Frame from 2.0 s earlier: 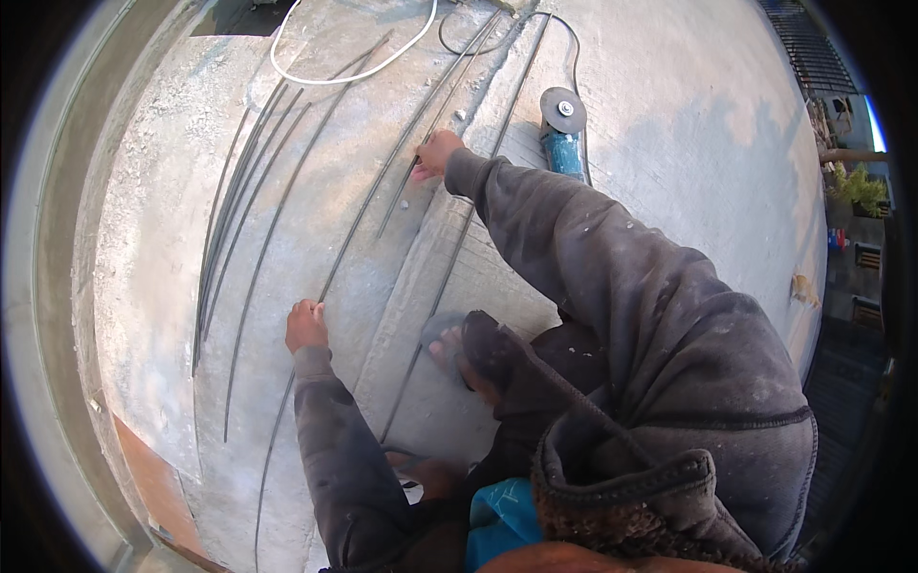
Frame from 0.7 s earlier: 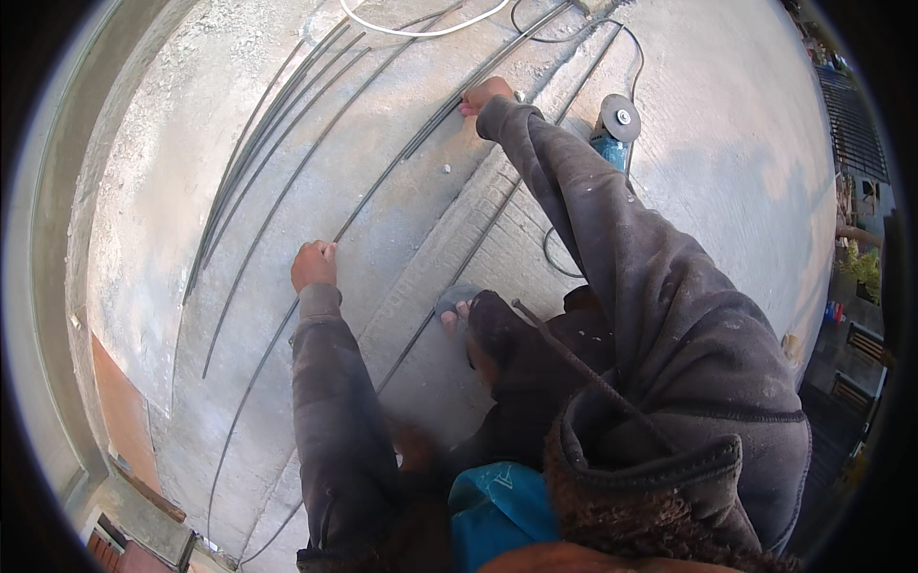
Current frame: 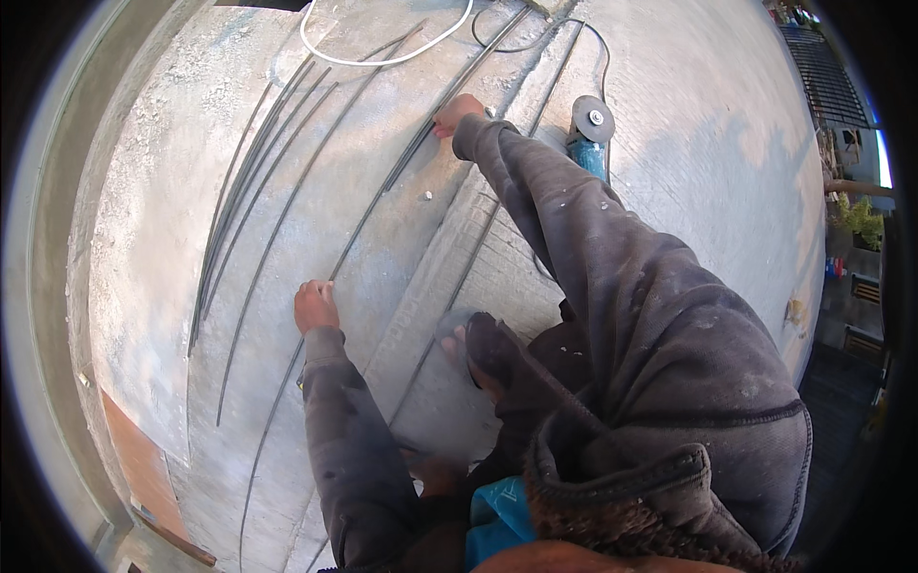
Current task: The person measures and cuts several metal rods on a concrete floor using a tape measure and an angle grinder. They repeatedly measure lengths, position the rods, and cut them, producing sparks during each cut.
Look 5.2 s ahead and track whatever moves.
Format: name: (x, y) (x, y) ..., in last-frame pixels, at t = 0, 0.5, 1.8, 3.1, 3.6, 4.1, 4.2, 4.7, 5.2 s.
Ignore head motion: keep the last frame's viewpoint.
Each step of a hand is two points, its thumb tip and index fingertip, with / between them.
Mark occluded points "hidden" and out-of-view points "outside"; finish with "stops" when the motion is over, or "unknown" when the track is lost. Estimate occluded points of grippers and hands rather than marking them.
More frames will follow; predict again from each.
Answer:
blue angle grinder: (587, 152) (589, 172) (502, 196) (441, 192) (436, 193) stops
long metal rod: (328, 286) (329, 283) (299, 336) (310, 325) (303, 338) (302, 339) (301, 343) (294, 358) (293, 358)
left hand: (331, 281)/(326, 288) (337, 277)/(328, 281) (564, 271)/(501, 230) (351, 258)/(351, 254) (352, 259)/(353, 256) (353, 255)/(355, 255) stops
right hand: (439, 116)/(438, 121) (583, 145)/(612, 137) (512, 189)/(502, 190) (451, 193)/(460, 172) (446, 196)/(454, 170) (445, 193)/(453, 167) (447, 193)/(455, 167) (450, 183)/(456, 165) (455, 180)/(461, 165)

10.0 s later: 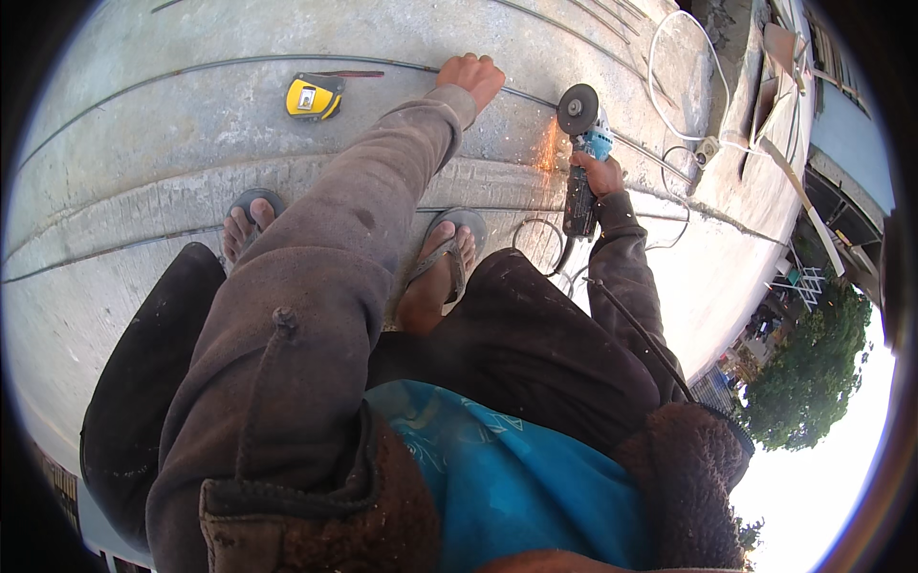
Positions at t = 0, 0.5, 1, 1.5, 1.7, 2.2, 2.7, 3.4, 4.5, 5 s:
blue angle grinder: (588, 152) (587, 152) (590, 151) (622, 221) (621, 275) (608, 333) (601, 331) (598, 318) (593, 318) (589, 311)
long metal rod: (324, 57) (324, 57) (331, 53) (319, 39) (313, 22) outside stops
short metal rod: (635, 148) (635, 148) (635, 148) (635, 148) (635, 148) (635, 148) (635, 148) (635, 148) (635, 181) (640, 197)
short metal rod: hidden hidden hidden (630, 139) (630, 139) (662, 157) (673, 162) (657, 88) (681, 115) (681, 115)
left hand: (474, 85)/(477, 83) (474, 86)/(478, 84) (479, 84)/(481, 83) (484, 62)/(484, 54) (495, 48)/(498, 41) (586, 132)/(585, 124) (600, 128)/(604, 121) (514, 16)/(513, 9) (581, 165)/(586, 161) (584, 190)/(588, 181)
right hand: (576, 157)/(580, 162) (576, 159)/(579, 160) (576, 158)/(581, 159) (616, 220)/(608, 221) (617, 273)/(608, 272) (606, 330)/(593, 325) (601, 329)/(592, 324) (600, 317)/(587, 312) (595, 313)/(586, 308) (591, 308)/(584, 302)

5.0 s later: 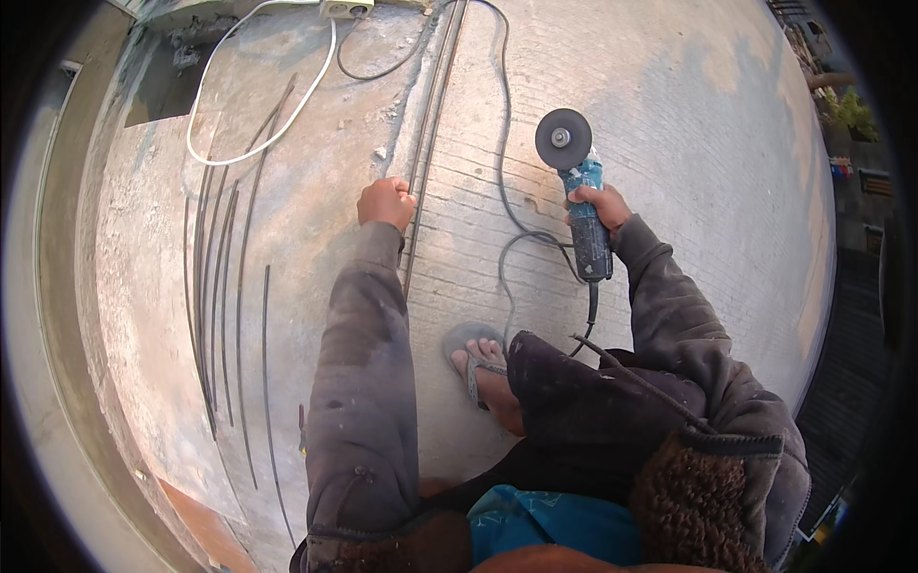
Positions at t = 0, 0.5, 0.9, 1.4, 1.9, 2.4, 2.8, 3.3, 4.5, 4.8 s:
blue angle grinder: (582, 192) (579, 191) (577, 192) (571, 196) (571, 195) (568, 195) (563, 194) (508, 224) (481, 228) (482, 225)
short metal rod: (429, 97) (431, 97) (432, 97) (434, 92) (433, 93) (432, 92) (412, 171) (387, 204) stops
long metal rod: (406, 286) (406, 286) (406, 286) (406, 286) (406, 286) (406, 286) (406, 286) (361, 390) (363, 415) (363, 418)
left hand: (410, 199)/(403, 191) (410, 196)/(409, 190) (410, 195)/(408, 184) (414, 190)/(410, 178) (413, 195)/(411, 182) (414, 193)/(413, 181) (404, 201)/(394, 190) (410, 307)/(402, 307) (411, 300)/(412, 297) (409, 301)/(411, 296)
right hand: (573, 195)/(570, 194) (571, 196)/(568, 195) (568, 198)/(565, 196) (563, 203)/(559, 200) (562, 201)/(559, 198) (559, 202)/(556, 199) (554, 202)/(553, 199) (503, 244)/(500, 218) (482, 252)/(483, 217) (483, 251)/(483, 217)

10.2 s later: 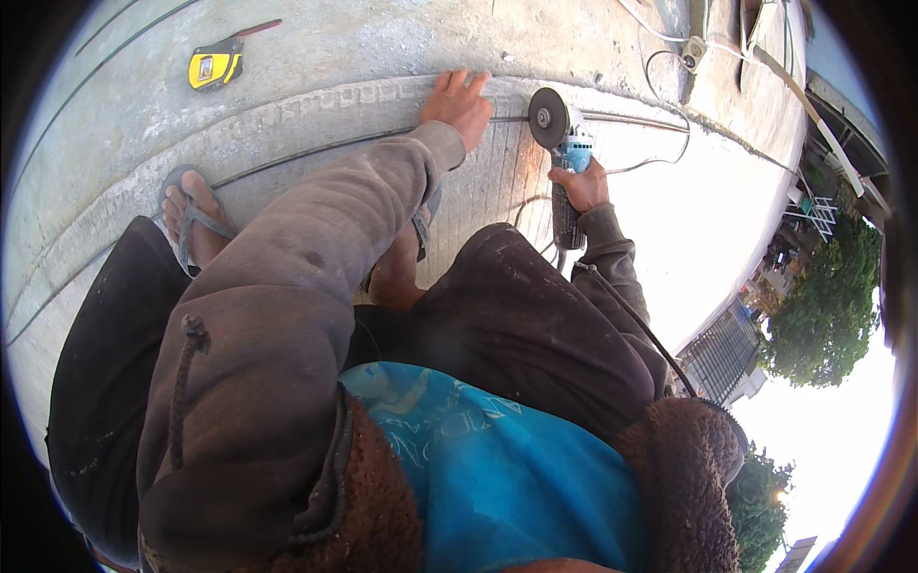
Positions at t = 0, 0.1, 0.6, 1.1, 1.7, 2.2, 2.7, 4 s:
blue angle grinder: (569, 162) (570, 160) (571, 167) (569, 163) (593, 190) (596, 234) (585, 235) (587, 240)
long metal rod: (359, 139) (358, 140) (359, 139) (361, 138) (354, 140) hidden hidden (326, 152)
short metal rod: hidden hidden hidden hidden (632, 123) (640, 122) (638, 129) outside
left hand: (478, 117)/(474, 118) (478, 117)/(474, 118) (479, 118)/(475, 116) (480, 118)/(476, 116) (479, 117)/(472, 114) (548, 127)/(544, 119) (565, 129)/(564, 122) (167, 8)/outside
right hand: (554, 174)/(567, 160) (555, 172)/(568, 159) (555, 178)/(569, 164) (554, 174)/(566, 162) (580, 194)/(580, 189) (592, 231)/(584, 229) (582, 232)/(574, 230) (598, 228)/(581, 225)

